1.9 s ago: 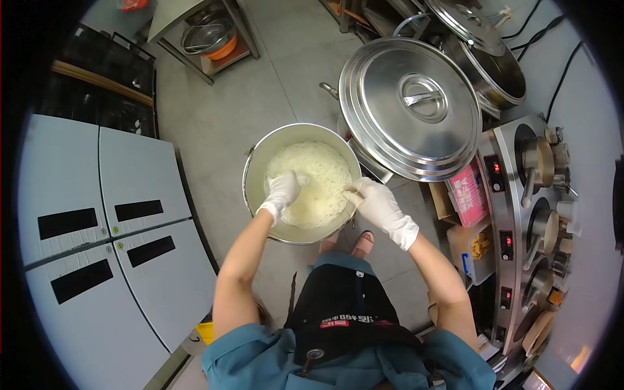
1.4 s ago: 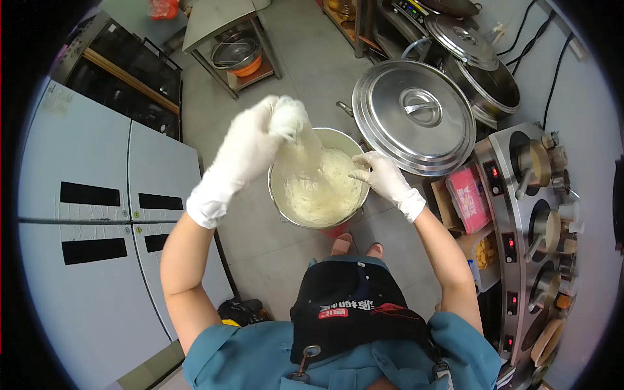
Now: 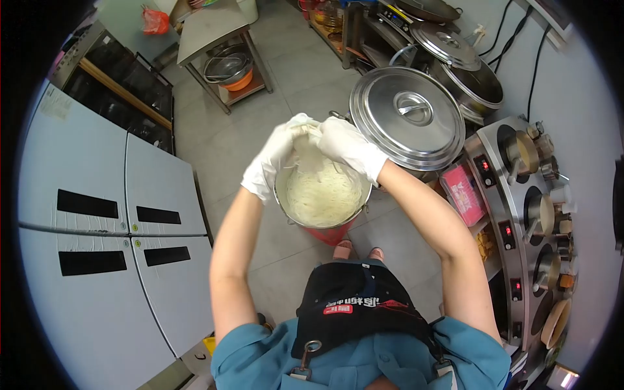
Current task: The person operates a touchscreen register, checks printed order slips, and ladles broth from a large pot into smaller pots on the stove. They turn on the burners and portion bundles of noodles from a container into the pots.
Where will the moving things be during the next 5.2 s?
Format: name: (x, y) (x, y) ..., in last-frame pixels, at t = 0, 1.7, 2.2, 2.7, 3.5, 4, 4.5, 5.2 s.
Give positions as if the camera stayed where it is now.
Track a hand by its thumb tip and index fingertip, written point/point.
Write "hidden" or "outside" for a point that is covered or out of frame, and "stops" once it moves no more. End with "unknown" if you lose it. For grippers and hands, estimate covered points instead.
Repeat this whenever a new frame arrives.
bundle of white rice noodles: (309, 148) (615, 226) (610, 216) (605, 208) (601, 209) (571, 218) (582, 216) hidden
right hand: (317, 139)/(322, 139) (605, 212)/(605, 207) unknown

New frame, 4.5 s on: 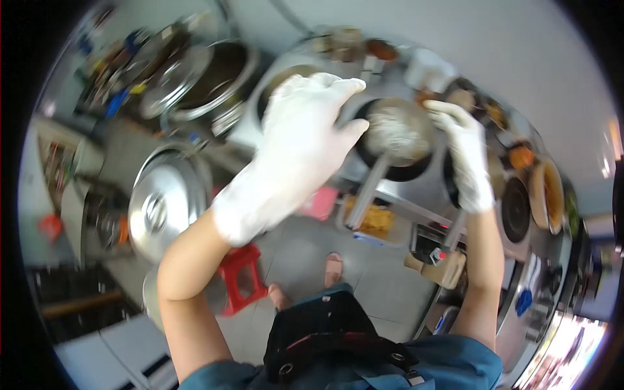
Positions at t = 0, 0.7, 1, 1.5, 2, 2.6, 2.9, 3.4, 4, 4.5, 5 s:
bundle of white rice noodles: hidden hidden (171, 306) (97, 338) (88, 325) (140, 322) (149, 329) (143, 308) (128, 316) (99, 335) (133, 309)
left hand: (354, 125)/(357, 85) (199, 302)/(199, 302) (168, 305)/(170, 306) (90, 338)/(93, 331) (72, 347)/(76, 343) (145, 322)/(144, 314) (152, 333)/(148, 324) (145, 310)/(142, 304) (128, 316)/(127, 310) (97, 337)/(101, 336) (135, 311)/(132, 303)
right hand: (442, 115)/(432, 108) (204, 336)/(207, 336) (198, 329)/(202, 330) (157, 321)/(156, 306) (142, 326)/(142, 320) (134, 322)/(137, 321) (173, 289)/(173, 286) (150, 301)/(153, 298) (154, 292)/(155, 289) (183, 293)/(185, 288) (147, 304)/(149, 299)

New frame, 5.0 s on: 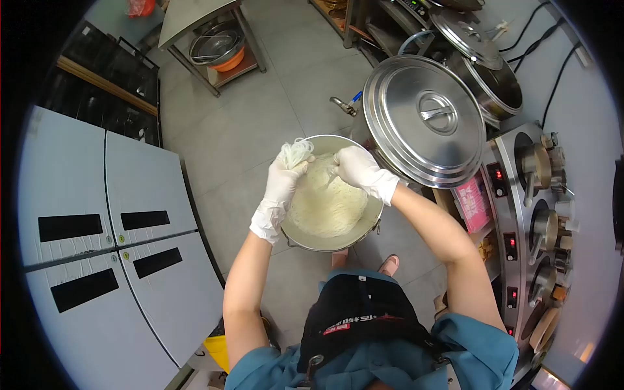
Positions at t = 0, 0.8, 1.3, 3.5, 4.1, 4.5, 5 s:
bundle of white rice noodles: (299, 156) (291, 82) (255, 1) hidden (554, 236) (550, 233) (550, 233)
left hand: (309, 163)/(306, 147) (334, 56)/(322, 20) unknown
right hand: (334, 171)/(341, 168) (396, 189)/(393, 179) (369, 236)/(401, 135) unknown

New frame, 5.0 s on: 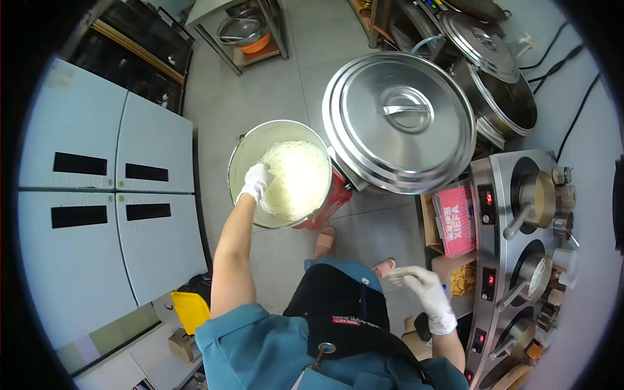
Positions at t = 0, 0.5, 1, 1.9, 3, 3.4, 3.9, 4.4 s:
few strands of white rice noodles: hidden hidden (207, 120) (466, 232) (579, 297) (552, 294) hidden hidden
left hand: (272, 173)/(267, 168) (279, 161)/(275, 164) (199, 115)/(202, 109) (324, 78)/(352, 81) (579, 294)/(577, 293) (555, 295)/(554, 294) (534, 248)/(533, 247) (518, 250)/(523, 244)
right hand: (406, 279)/(396, 275) (360, 256)/(354, 258) (299, 189)/(312, 157) (537, 155)/(490, 191) (594, 297)/(588, 295) (566, 285)/(560, 287) (540, 273)/(540, 267) (542, 288)/(543, 285)

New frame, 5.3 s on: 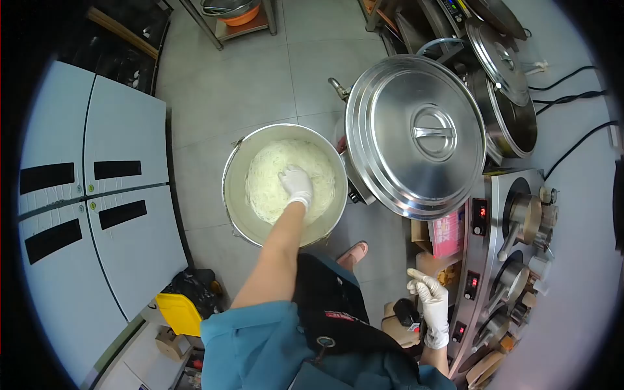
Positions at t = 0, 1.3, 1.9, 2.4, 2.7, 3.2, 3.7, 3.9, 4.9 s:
bundle of white rice noodles: hidden (222, 227) (256, 237) (151, 316) (169, 114) (286, 189) (250, 157) (177, 158) (602, 252)
left hand: (303, 174)/(290, 170) (121, 254)/(120, 187) (214, 244)/(197, 229) unknown
right hand: (416, 284)/(413, 273) (369, 246)/(358, 228) (378, 234)/(366, 220) (291, 261)/(353, 174) (271, 214)/(273, 199) (273, 186)/(284, 186) (341, 212)/(352, 177) (274, 242)/(318, 157) (607, 267)/(604, 261)

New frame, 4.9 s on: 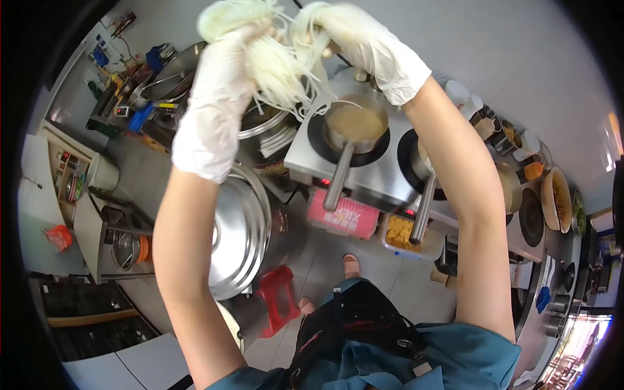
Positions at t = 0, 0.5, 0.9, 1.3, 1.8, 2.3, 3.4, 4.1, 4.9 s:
bundle of white rice noodles: (276, 57) (361, 89) (353, 118) stops
bundle of white rice noodles: hidden hidden hidden hidden hidden (182, 333) (181, 344) (184, 359) (170, 339)
left hand: (262, 22)/(265, 16) (363, 84)/(360, 79) (345, 117)/(342, 104) (181, 315)/(180, 316) (228, 308)/(225, 315) (182, 335)/(179, 334) (177, 344)/(179, 338) (188, 359)/(184, 353) (171, 340)/(168, 331)
right hand: (310, 21)/(300, 39) (366, 77)/(366, 84) (377, 107)/(377, 102) (269, 265)/(264, 265) (255, 325)/(260, 327) (230, 329)/(232, 330) (187, 343)/(190, 339) (228, 318)/(228, 316) (171, 335)/(173, 330)

